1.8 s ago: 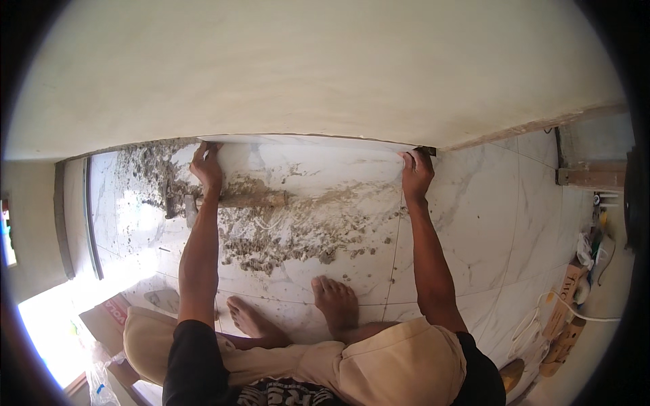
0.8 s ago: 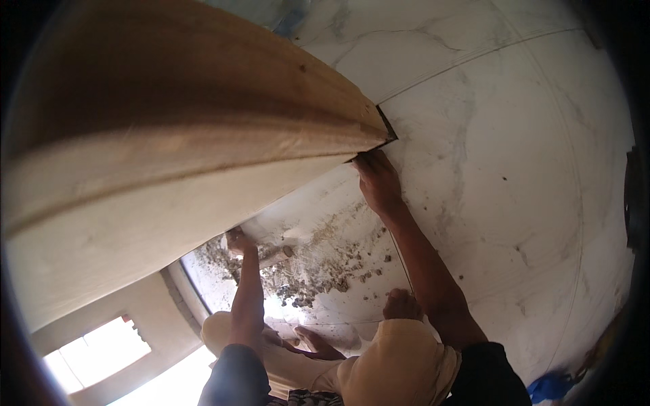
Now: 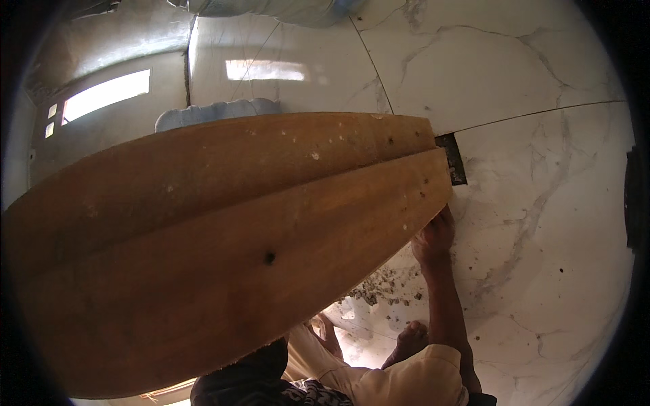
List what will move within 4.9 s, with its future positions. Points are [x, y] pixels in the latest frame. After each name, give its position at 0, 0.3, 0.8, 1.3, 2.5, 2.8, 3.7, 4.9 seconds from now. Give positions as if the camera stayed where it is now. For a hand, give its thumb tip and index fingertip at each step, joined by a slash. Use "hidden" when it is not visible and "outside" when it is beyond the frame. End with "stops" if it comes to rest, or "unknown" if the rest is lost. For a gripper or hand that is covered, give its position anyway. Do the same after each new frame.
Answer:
white marble-pattern tile strip: hidden hidden [337, 191] [354, 186] [332, 183] [329, 187] [332, 194] [268, 208]
left hand: [283, 214]/[274, 210] [285, 213]/[275, 209] [293, 204]/[279, 196] [314, 198]/[292, 195] [299, 204]/[282, 201] [289, 203]/[282, 199] [288, 207]/[283, 201] [244, 214]/[241, 210]
right hand: [412, 214]/[413, 195] [414, 215]/[415, 196] [423, 192]/[418, 179] [433, 180]/[436, 179] [443, 172]/[451, 170] [435, 176]/[445, 170] [437, 183]/[442, 174] [295, 207]/[298, 204]

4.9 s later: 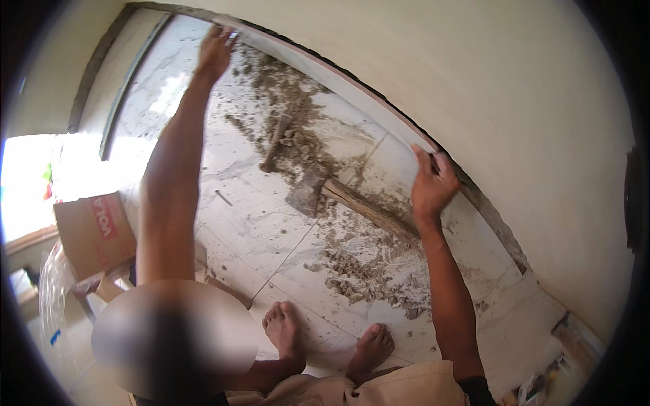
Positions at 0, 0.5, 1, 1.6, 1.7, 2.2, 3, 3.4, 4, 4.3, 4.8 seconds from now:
white marble-pattern tile strip: [333, 77] [330, 68] [332, 62] [313, 58] [313, 58] [318, 60] [333, 91] [400, 174] [458, 305] [455, 306] [429, 304]
left hand: [233, 27]/[232, 16] [217, 16]/[214, 9] [232, 21]/[220, 11] [237, 19]/[220, 12] [234, 18]/[218, 14] [237, 13]/[226, 10] [251, 26]/[243, 26] [314, 77]/[287, 76] [426, 274]/[407, 256] [429, 287]/[414, 265] [375, 304]/[367, 284]
right hand: [424, 151]/[427, 153] [398, 126]/[401, 128] [400, 124]/[406, 126] [400, 125]/[405, 125] [399, 125]/[405, 125] [404, 129]/[407, 125] [428, 171]/[436, 167] [484, 275]/[490, 264] [492, 334]/[491, 337] [485, 331]/[484, 341] [413, 248]/[427, 223]

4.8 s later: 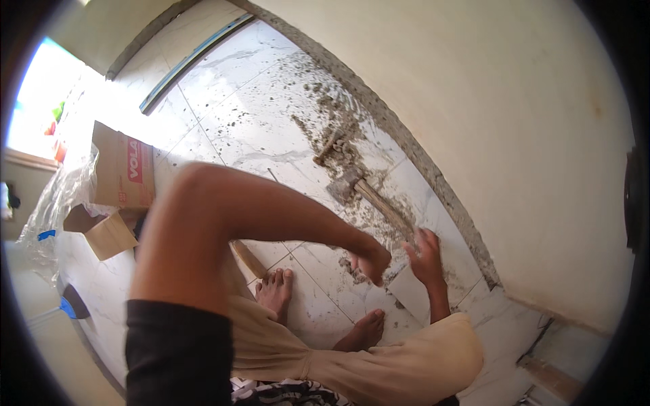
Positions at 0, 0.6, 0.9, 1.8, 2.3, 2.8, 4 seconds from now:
hatchet with wooden handle: [378, 202] [377, 174] [305, 76] [291, 36] [286, 41] [286, 38] [275, 48]
left hand: [376, 284]/[368, 271] [202, 115]/[189, 116] [195, 118]/[183, 118] stops
right hand: [407, 246]/[419, 230] [377, 184]/[385, 182] [300, 89]/[315, 82] [284, 43]/[297, 37] [279, 50]/[294, 43] [277, 43]/[295, 40] [265, 52]/[284, 46]

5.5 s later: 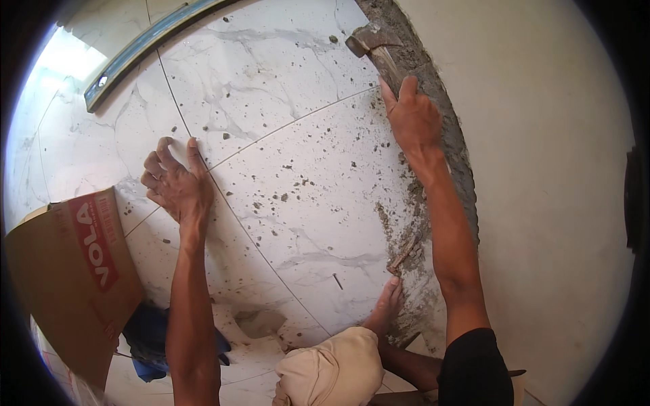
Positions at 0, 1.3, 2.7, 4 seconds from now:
hatchet with wooden handle: [395, 79] [408, 54] [385, 85] [428, 104]
right hand: [381, 86]/[407, 94] [378, 63]/[405, 72] [378, 93]/[408, 99] [416, 112]/[441, 118]

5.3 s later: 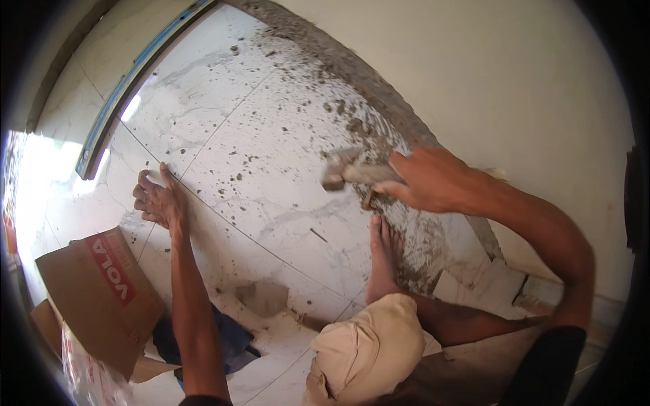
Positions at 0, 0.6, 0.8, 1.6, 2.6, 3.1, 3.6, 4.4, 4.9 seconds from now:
hatchet with wooden handle: [386, 176] [396, 155] [378, 113] [383, 111] [339, 148] [383, 102] [380, 121] [369, 136] [351, 153]
left hand: [164, 166]/[145, 174] [182, 163]/[155, 162] stops
right hand: [386, 187]/[407, 172] [391, 167]/[412, 162] [366, 126]/[390, 124] [367, 122]/[392, 120] [343, 147]/[369, 139] [366, 124]/[390, 122] [372, 131]/[394, 129] [364, 146]/[388, 144] [358, 154]/[378, 146]

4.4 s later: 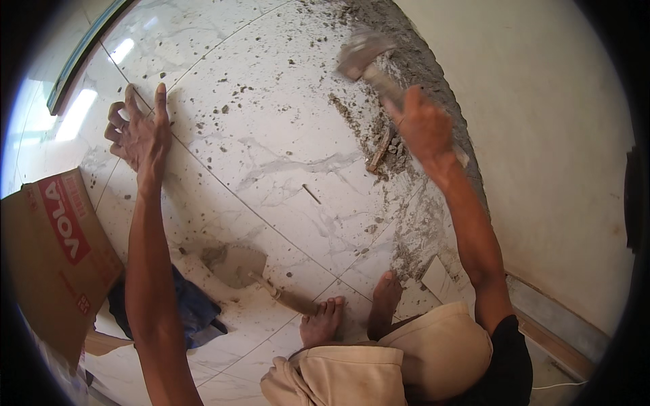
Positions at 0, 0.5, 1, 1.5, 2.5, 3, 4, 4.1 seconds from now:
hatchet with wooden handle: [392, 91] [368, 106] [421, 68] [406, 84] [370, 79] [389, 68] [379, 72] [389, 65]
right hand: [385, 101]/[411, 105] [375, 109]/[400, 104] [404, 82]/[428, 84] [399, 95]/[423, 97] [371, 86]/[397, 81] [387, 82]/[413, 80] [383, 82]/[408, 80] [388, 80]/[414, 77]

